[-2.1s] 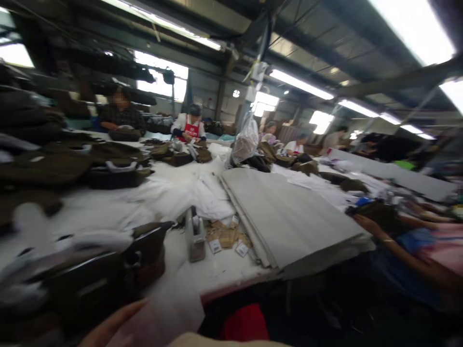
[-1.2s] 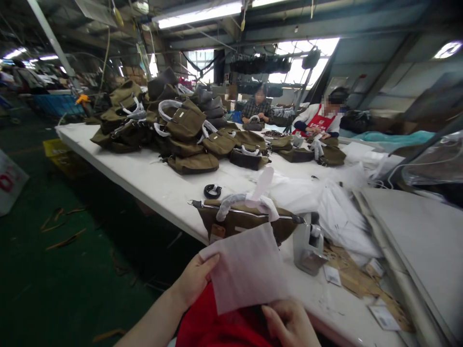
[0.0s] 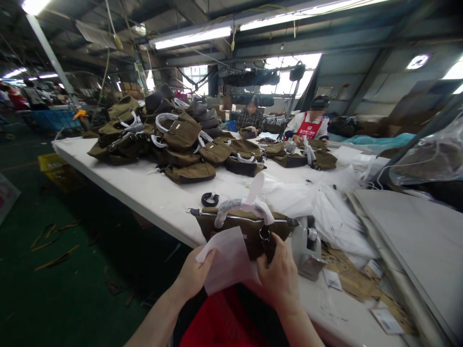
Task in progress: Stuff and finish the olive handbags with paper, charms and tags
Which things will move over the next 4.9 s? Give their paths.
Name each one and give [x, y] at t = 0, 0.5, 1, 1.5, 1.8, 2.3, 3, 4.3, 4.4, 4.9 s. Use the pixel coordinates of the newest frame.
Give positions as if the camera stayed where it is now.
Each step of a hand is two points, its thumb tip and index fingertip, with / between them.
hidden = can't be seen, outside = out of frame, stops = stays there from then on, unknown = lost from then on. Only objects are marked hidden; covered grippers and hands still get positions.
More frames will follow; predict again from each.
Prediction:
white wrapping paper sheet: [229, 259] [251, 267] [264, 290] [265, 281] [267, 282] [269, 279] [281, 293] [249, 284] [249, 284] [241, 309]
dark brown charm with ring: [267, 245] [270, 256] [277, 262] [274, 258] [276, 261] [276, 263] [272, 282] hidden hidden hidden
left hand: [215, 252]/[219, 252] [259, 251]/[265, 247] [266, 255]/[270, 253] [263, 248]/[269, 246] [270, 251]/[273, 249] [275, 252]/[276, 248] [278, 259]/[277, 252] [261, 262]/[269, 261] [261, 261]/[270, 260] [260, 262]/[256, 260]
right hand: [266, 255]/[272, 234] [277, 260]/[271, 244] [284, 263]/[279, 251] [282, 268]/[278, 256] [280, 274]/[279, 257] [276, 276]/[277, 254] [288, 254]/[288, 262] [258, 245]/[272, 262] [256, 245]/[269, 261] [256, 247]/[261, 262]

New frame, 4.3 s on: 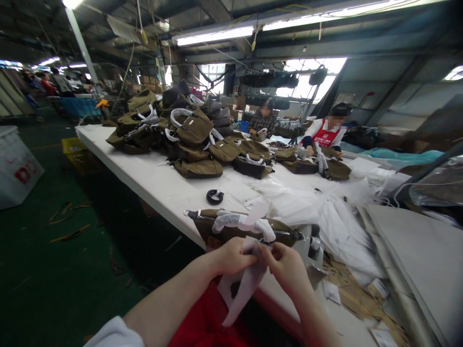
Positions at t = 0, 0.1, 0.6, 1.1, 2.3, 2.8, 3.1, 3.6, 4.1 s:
white wrapping paper sheet: [245, 280] [246, 280] [236, 302] [238, 312] [239, 292] [246, 286] [249, 286] [243, 285] [240, 286]
piece of clear tape: hidden hidden hidden hidden hidden [316, 256] [317, 273] [299, 257] [260, 256]
left hand: [260, 260]/[268, 260] [260, 259]/[269, 260] [259, 261]/[255, 259] [271, 289]/[263, 271] [261, 262]/[260, 268] [262, 258]/[260, 262] [264, 256]/[264, 258] [264, 254]/[261, 262] [263, 254]/[263, 266]
right hand: [258, 244]/[270, 263] [257, 244]/[268, 262] [256, 246]/[260, 261] [259, 252]/[263, 270] [300, 252]/[292, 261] [318, 262]/[316, 264] [321, 279]/[321, 283] [294, 265]/[293, 273] [262, 256]/[266, 273]

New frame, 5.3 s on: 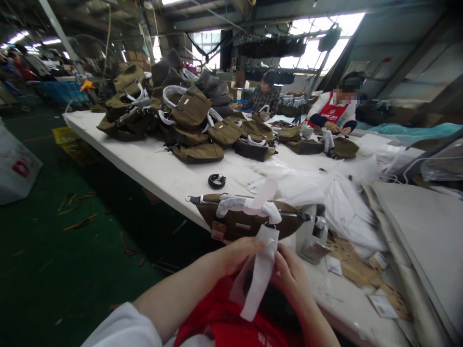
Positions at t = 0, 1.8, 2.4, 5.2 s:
white wrapping paper sheet: [259, 272] [254, 236] [250, 244] hidden
right hand: [276, 252]/[266, 254] [249, 232]/[246, 237] [257, 227]/[250, 231] [335, 252]/[333, 255]

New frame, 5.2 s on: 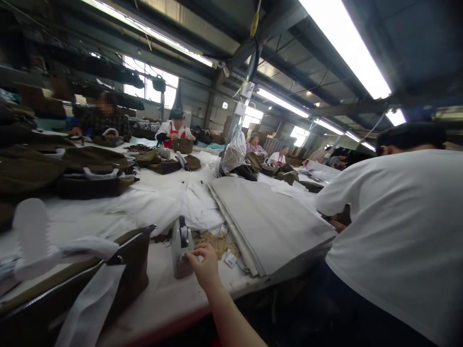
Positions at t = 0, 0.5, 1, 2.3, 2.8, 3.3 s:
piece of clear tape: [187, 251] [189, 256] [196, 261] hidden hidden hidden
right hand: [190, 255]/[190, 257] [191, 259]/[191, 265] [188, 262]/[191, 271] unknown

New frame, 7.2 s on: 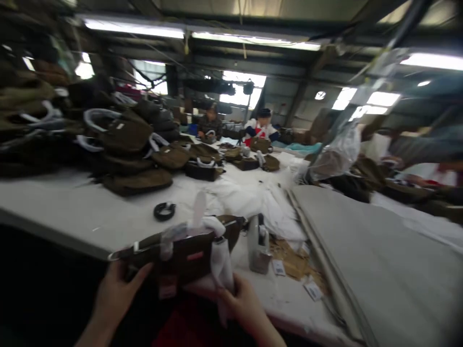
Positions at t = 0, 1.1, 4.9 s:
white wrapping paper sheet: [222, 270] [200, 300] hidden
right hand: [217, 289]/[215, 280] [220, 252]/[225, 222] unknown

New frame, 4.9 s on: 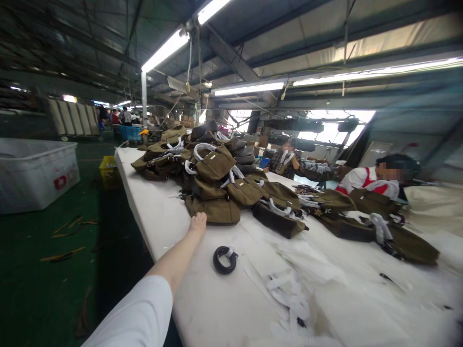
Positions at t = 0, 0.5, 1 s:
left hand: [208, 225]/[206, 217] [225, 284]/[223, 258] [230, 319]/[226, 288]

